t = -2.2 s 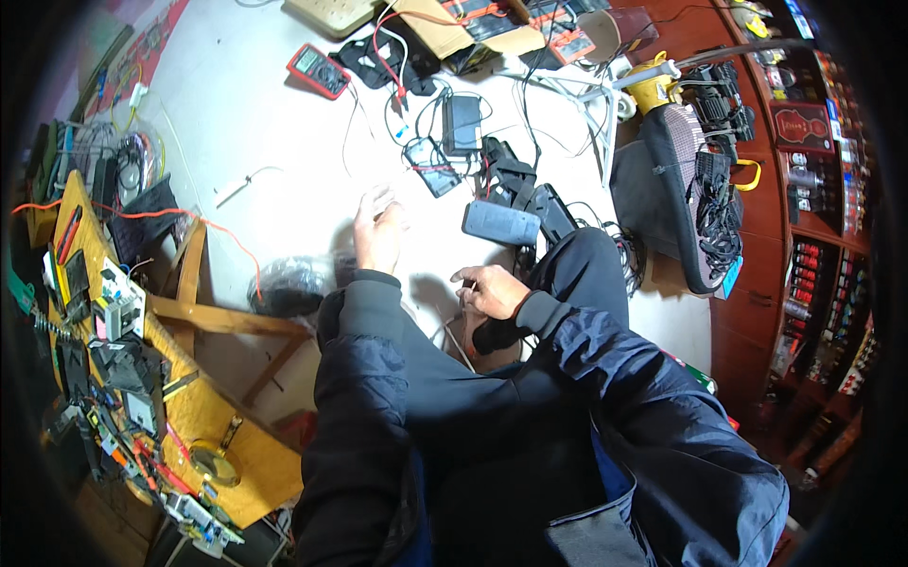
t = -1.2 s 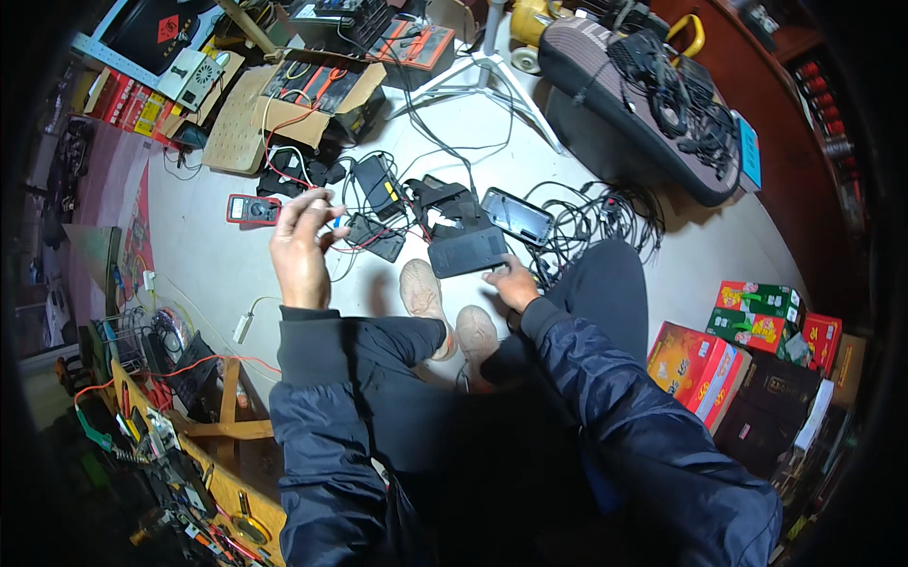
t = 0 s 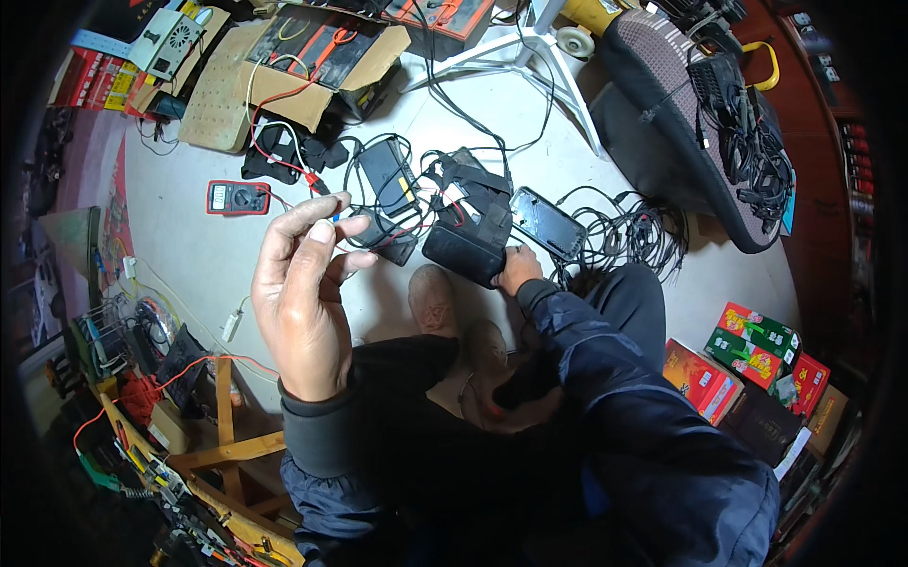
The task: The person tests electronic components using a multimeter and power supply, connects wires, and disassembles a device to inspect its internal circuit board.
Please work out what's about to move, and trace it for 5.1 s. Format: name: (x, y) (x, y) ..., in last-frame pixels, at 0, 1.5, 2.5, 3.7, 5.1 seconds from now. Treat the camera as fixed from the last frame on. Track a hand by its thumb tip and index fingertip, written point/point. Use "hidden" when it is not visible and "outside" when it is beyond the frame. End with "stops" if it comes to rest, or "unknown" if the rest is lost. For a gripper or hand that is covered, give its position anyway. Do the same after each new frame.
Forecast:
shallow dark gray plastic case lid: (463, 255) (354, 207) (413, 301) (293, 505) outside
deep glossy black plastic case shell: (546, 224) (534, 216) (535, 246) (294, 438) (270, 510)
left hand: (313, 223)/(329, 199) (327, 242)/(331, 214) (376, 333)/(365, 267) (284, 509)/(279, 479) (334, 565)/(340, 556)
right hand: (496, 280)/(509, 253) (545, 245)/(558, 201) (509, 321)/(568, 177) (323, 457)/(291, 395) (271, 518)/(248, 488)

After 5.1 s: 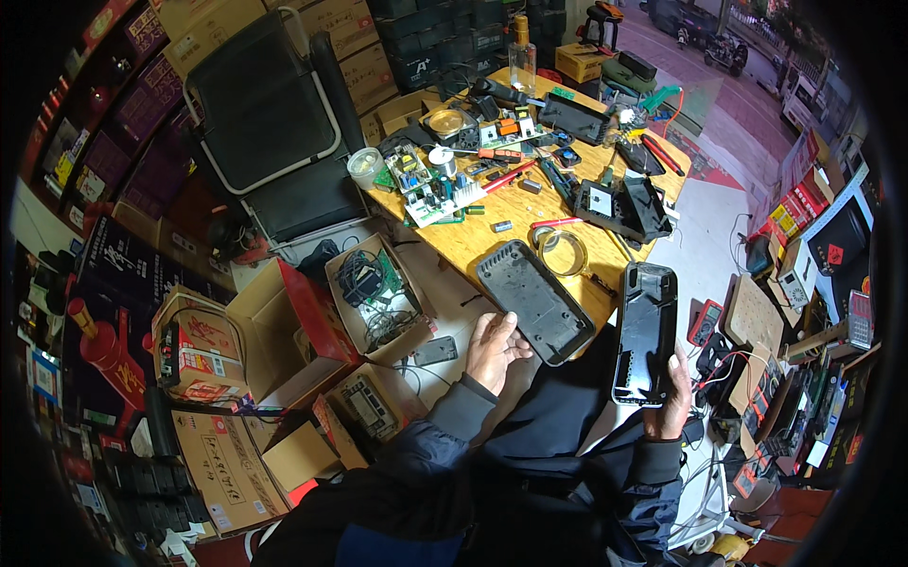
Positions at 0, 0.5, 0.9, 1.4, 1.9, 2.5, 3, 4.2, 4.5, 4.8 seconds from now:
deep glossy black plastic case shell: (645, 335) (651, 332) (658, 346) (671, 358) (670, 359) (667, 371) (666, 354) (670, 382) stops
green circuit board with orange transformer: (508, 133) (508, 133) (522, 126) (526, 96) (667, 265) (678, 384) (675, 388) (698, 401) stops
left hand: (511, 316)/(509, 324) (497, 264)/(493, 263) (519, 133)/(510, 118) (505, 69)/(508, 69) (642, 216)/(661, 216) (683, 343)/(693, 351) (683, 328)/(680, 323) (681, 359)/(697, 378) stops
right hand: (676, 361)/(673, 336) (679, 360)/(675, 333) (685, 373)/(685, 351) (694, 386)/(693, 366) (684, 394)/(683, 371) (680, 408)/(682, 386) (686, 410)/(684, 381) (668, 423)/(700, 396) stops

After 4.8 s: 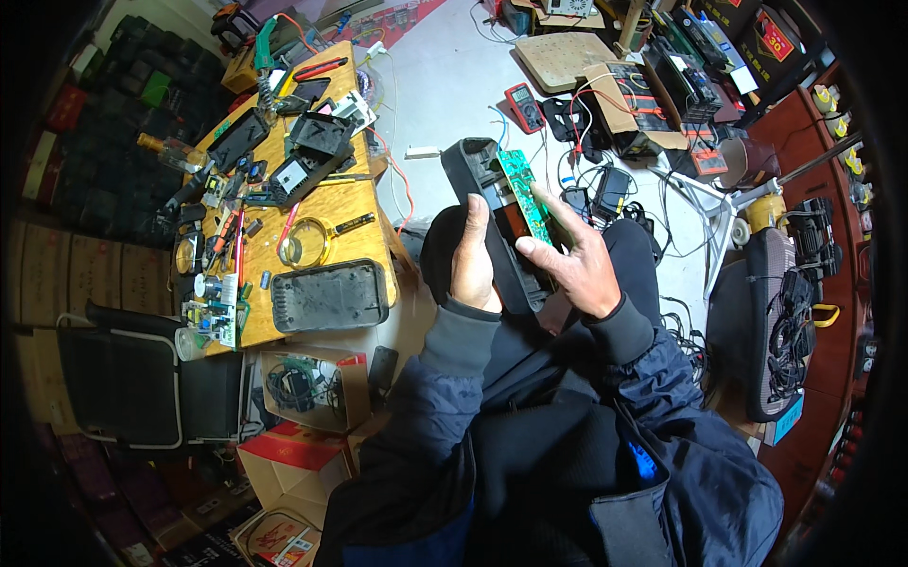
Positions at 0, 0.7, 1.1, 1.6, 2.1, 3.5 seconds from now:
deep glossy black plastic case shell: (490, 223) (510, 210) (517, 207) (516, 206) (513, 207) (525, 203)
green circuit board with orange transformer: (524, 203) (543, 205) (550, 205) (548, 205) (545, 207) (558, 196)
left hand: (466, 197)/(512, 185) (499, 179)/(535, 178) (504, 176)/(532, 177) (500, 175)/(533, 174) (497, 178)/(522, 171) (525, 181)/(509, 153)
right hand: (522, 250)/(534, 191) (545, 217)/(546, 186) (555, 211)/(548, 184) (551, 212)/(546, 184) (561, 207)/(548, 186) (570, 219)/(553, 187)

